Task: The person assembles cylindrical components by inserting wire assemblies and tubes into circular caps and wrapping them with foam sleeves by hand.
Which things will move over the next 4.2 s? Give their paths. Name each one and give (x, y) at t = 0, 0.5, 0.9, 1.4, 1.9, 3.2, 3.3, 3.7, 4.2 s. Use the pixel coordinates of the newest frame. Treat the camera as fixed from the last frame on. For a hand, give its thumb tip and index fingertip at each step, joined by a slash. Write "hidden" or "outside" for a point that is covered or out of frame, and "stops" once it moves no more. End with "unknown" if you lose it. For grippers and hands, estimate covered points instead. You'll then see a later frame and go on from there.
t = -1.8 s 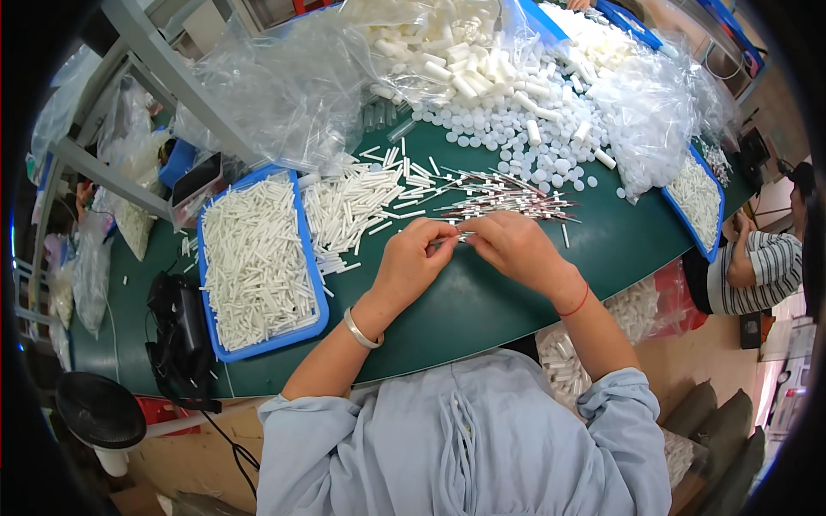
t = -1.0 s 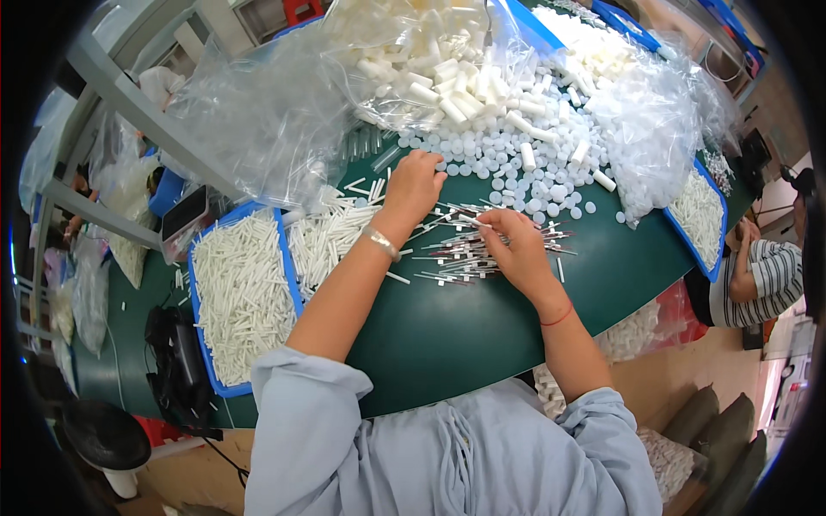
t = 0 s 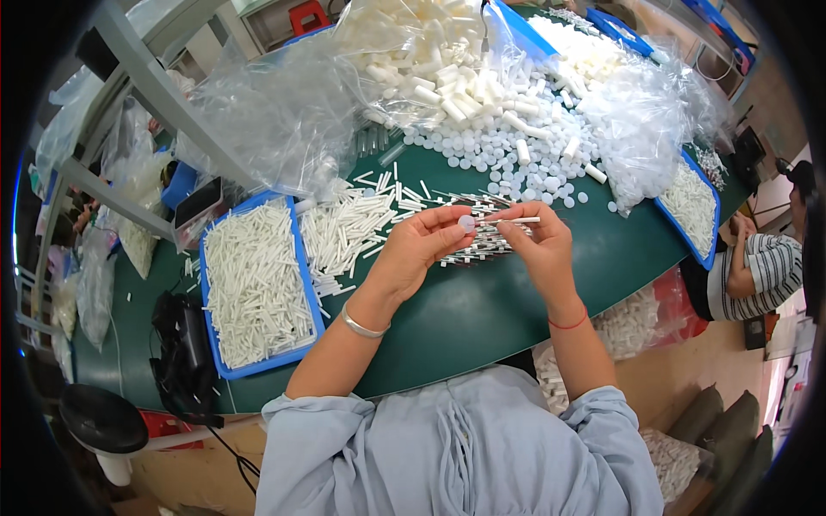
wire assembly with white tube: (508, 221) (499, 238) (497, 228) (526, 194) (546, 194) (463, 256) (455, 264) hidden hidden
translucent circular cap: (466, 223) (474, 242) (473, 228) (507, 193) (532, 200) hidden hidden hidden hidden
clear plastic cylinder: (392, 154) (392, 154) (392, 154) hidden hidden hidden hidden hidden (474, 272)
white foam sleeve: hidden hidden hidden hidden hidden (450, 269) (451, 278) (459, 290) (460, 271)
left hand: (459, 226)/(466, 212) (466, 240)/(472, 234) (467, 230)/(468, 222) (424, 155)/(413, 144) (471, 159)/(477, 150) (449, 263)/(453, 257) (448, 273)/(446, 257) (456, 282)/(447, 259) (461, 286)/(458, 271)
right hand: (502, 224)/(504, 216) (489, 244)/(488, 235) (488, 229)/(483, 223) (519, 190)/(516, 189) (549, 193)/(534, 191) (482, 260)/(477, 246) (485, 269)/(473, 256) (464, 296)/(450, 266) (474, 282)/(467, 262)

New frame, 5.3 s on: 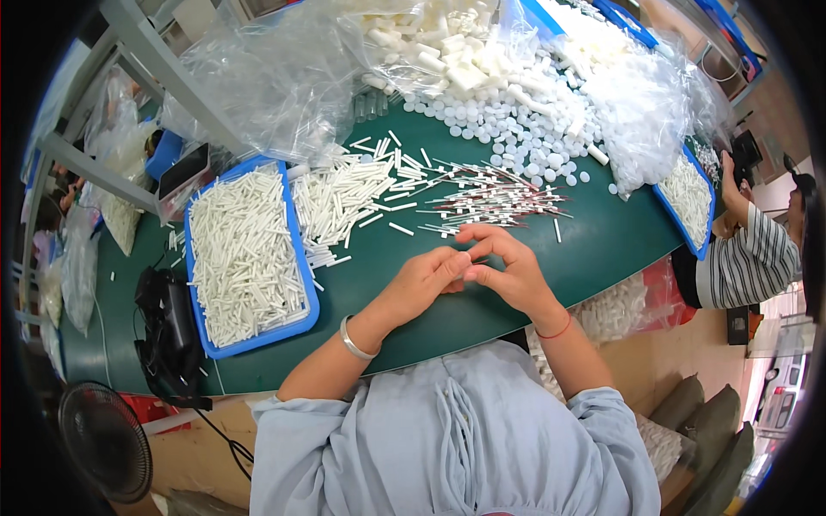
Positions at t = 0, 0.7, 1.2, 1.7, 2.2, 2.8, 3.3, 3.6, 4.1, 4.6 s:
translucent circular cap: hidden hidden (543, 324) (511, 336) (507, 336) (507, 337) (509, 334) (510, 330) (513, 328) (513, 342)
clear plastic cylinder: hidden hidden (546, 342) (521, 350) (510, 348) (510, 350) (510, 341) (511, 345) (514, 344) (507, 359)
white foam sleeve: hidden hidden (546, 342) (521, 350) (510, 348) (510, 350) (510, 341) (511, 347) (514, 347) (507, 361)
left hand: (461, 253)/(467, 270) (453, 268)/(453, 301) (529, 303)/(557, 332) (507, 344)/(522, 338) (499, 333)/(516, 327) (498, 339)/(517, 339) (504, 343)/(519, 331) (504, 339)/(518, 333) (508, 337)/(520, 333) (509, 339)/(516, 351)
right hand: (466, 283)/(460, 252) (453, 288)/(431, 265) (531, 349)/(547, 322) (514, 352)/(516, 340) (502, 348)/(510, 342) (504, 346)/(515, 341) (514, 341)/(501, 347) (523, 335)/(503, 344) (528, 329)/(512, 351) (504, 374)/(529, 341)

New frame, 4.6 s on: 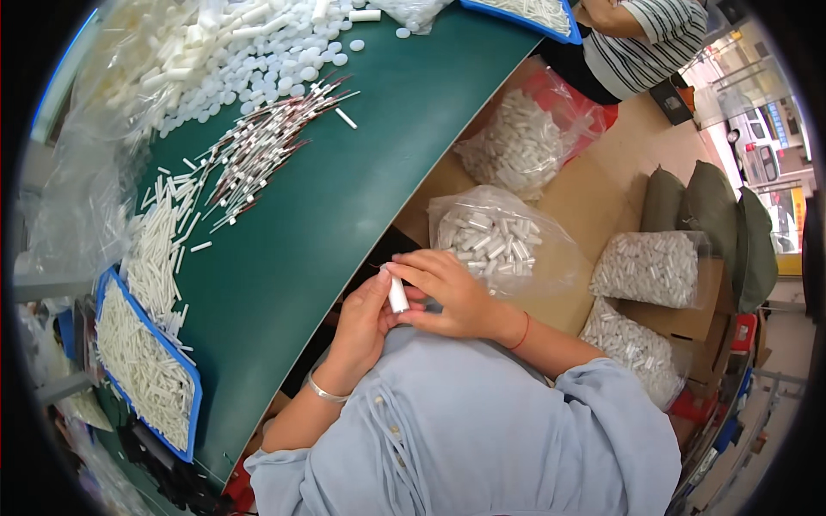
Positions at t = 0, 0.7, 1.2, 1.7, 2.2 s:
thin white tube: (201, 246) (201, 246) (199, 242) (197, 236) (195, 231)
red and white wire assembly: hidden hidden hidden (211, 152) (204, 180)
left hand: (381, 271)/(407, 274) (386, 292)/(389, 264) (212, 242)/(205, 234) (214, 236)/(210, 236) (205, 231)/(201, 220)
right hand: (407, 310)/(398, 259) (496, 289)/(497, 244) (504, 315)/(499, 304) (220, 150)/(220, 148) (216, 166)/(212, 165)

